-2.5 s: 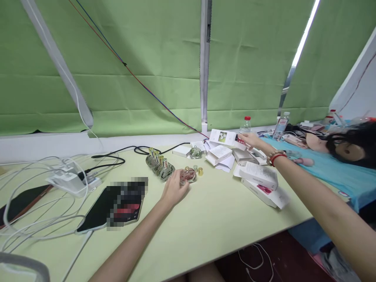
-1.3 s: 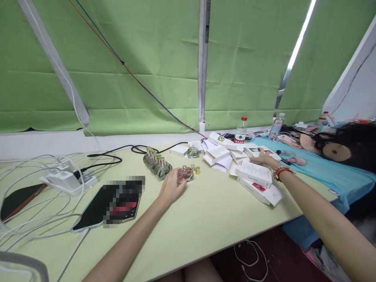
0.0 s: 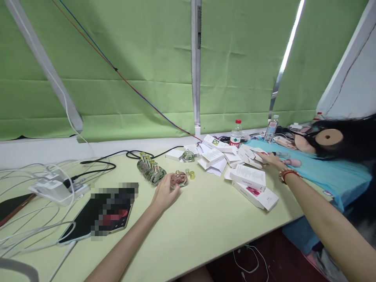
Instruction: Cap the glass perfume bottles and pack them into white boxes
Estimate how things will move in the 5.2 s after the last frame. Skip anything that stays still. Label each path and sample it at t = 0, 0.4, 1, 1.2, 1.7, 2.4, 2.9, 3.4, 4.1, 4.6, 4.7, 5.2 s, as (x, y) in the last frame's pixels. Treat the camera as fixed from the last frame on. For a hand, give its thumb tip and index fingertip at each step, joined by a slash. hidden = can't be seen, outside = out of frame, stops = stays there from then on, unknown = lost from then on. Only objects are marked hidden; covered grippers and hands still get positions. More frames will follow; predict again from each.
open white carton: hidden hidden hidden hidden hidden (222, 153) (221, 153) (224, 142) (223, 153) (225, 158) (225, 158) hidden
open white carton: (210, 158) (210, 158) (210, 158) (210, 158) (210, 158) (210, 158) (210, 158) (210, 158) (210, 158) (199, 163) (201, 162) (220, 146)

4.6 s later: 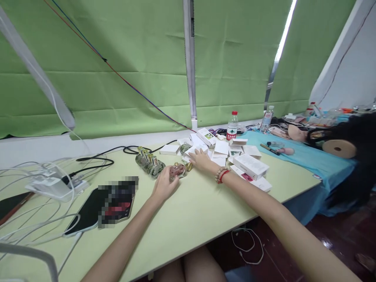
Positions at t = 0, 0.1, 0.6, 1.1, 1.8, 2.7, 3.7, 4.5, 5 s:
pink glass perfume bottle: (177, 171) (178, 170) (177, 171) (181, 178) (181, 178) (181, 180) (177, 175) (184, 165) (184, 165)
clear glass perfume bottle: (157, 168) (157, 168) (157, 168) (157, 168) (157, 168) (157, 168) (156, 172) (161, 170) (167, 179)
open white carton: (197, 153) (198, 152) (217, 137) (228, 147) stops
small flat white box: (169, 149) (169, 149) (169, 149) (169, 149) (169, 149) (167, 154) (196, 153) stops
left hand: (176, 175)/(175, 169) (176, 175)/(175, 169) (177, 176)/(176, 172) (183, 183)/(182, 182) (183, 185)/(182, 183) (182, 187)/(182, 180) (165, 174)/(160, 166) (162, 173)/(158, 166) (168, 175)/(166, 175)
right hand: (189, 159)/(189, 152) (194, 157)/(190, 155) (225, 134)/(222, 133) (201, 162)/(200, 155) (197, 152)/(194, 146) (172, 161)/(171, 151) (192, 159)/(193, 152) (186, 168)/(185, 157) (183, 166)/(182, 160)

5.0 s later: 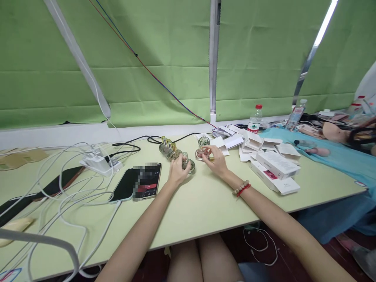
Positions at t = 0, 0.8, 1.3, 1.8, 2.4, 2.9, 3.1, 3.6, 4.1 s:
clear glass perfume bottle: (187, 166) (196, 169) stops
left hand: (189, 162)/(187, 162) (200, 173)/(198, 169) (201, 173)/(199, 168) (202, 172)/(201, 166) (201, 173)/(199, 166) (200, 168)/(198, 167) (200, 169)/(198, 165) stops
right hand: (204, 155)/(202, 149) (193, 164)/(193, 161) (194, 164)/(191, 161) (192, 165)/(194, 161) (193, 165)/(194, 161) (195, 163)/(193, 160) (194, 163)/(194, 162) (195, 163)/(193, 158) (195, 163)/(194, 154)

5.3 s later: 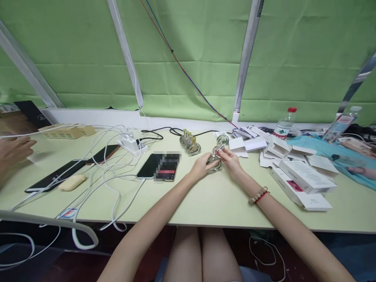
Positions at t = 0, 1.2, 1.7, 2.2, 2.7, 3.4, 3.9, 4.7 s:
left hand: (219, 161)/(214, 161) (216, 161)/(212, 155) (216, 160)/(211, 156) (213, 158)/(211, 152) (213, 158)/(211, 147) (194, 151)/(191, 145) (194, 152)/(191, 145) (195, 154)/(194, 146)
right hand: (219, 150)/(217, 148) (224, 164)/(228, 158) (222, 162)/(225, 159) (230, 161)/(232, 158) (223, 158)/(225, 158) (225, 165)/(220, 163) (226, 165)/(221, 161) (223, 163)/(220, 161)

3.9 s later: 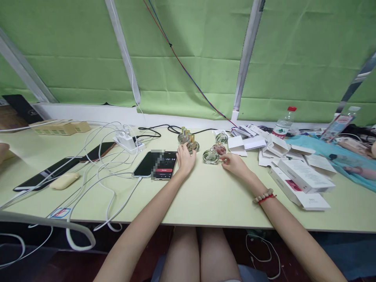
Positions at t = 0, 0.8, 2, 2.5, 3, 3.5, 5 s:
clear glass perfume bottle: (193, 146) (194, 147) (195, 155) (203, 163) (211, 167) stops
gold bottle cap: (193, 138) (194, 139) (193, 147) (201, 154) (212, 156) (212, 156) (213, 152)
left hand: (192, 150)/(189, 144) (193, 153)/(192, 145) (195, 151)/(194, 152) (206, 155)/(201, 161) (216, 165)/(212, 167) stops
right hand: (225, 164)/(219, 160) (221, 162)/(219, 160) (220, 163)/(221, 165) (224, 148)/(222, 151) (209, 159)/(209, 156) (211, 158)/(207, 150) (214, 154)/(211, 145)

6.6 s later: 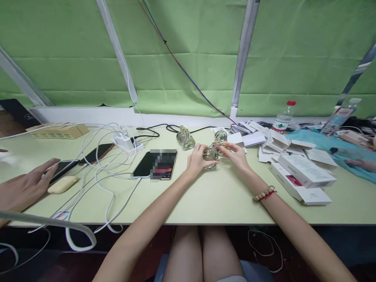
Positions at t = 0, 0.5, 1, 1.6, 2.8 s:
gold bottle cap: (220, 148) (221, 148) (219, 152) (218, 153) (227, 153)
left hand: (217, 160)/(209, 151) (216, 161)/(207, 146) (218, 156)/(215, 152) (217, 157)/(215, 156) (218, 160)/(218, 159)
right hand: (219, 146)/(222, 144) (222, 145)/(225, 143) (219, 147)/(219, 150) (216, 149)/(219, 152) (224, 156)/(226, 152)

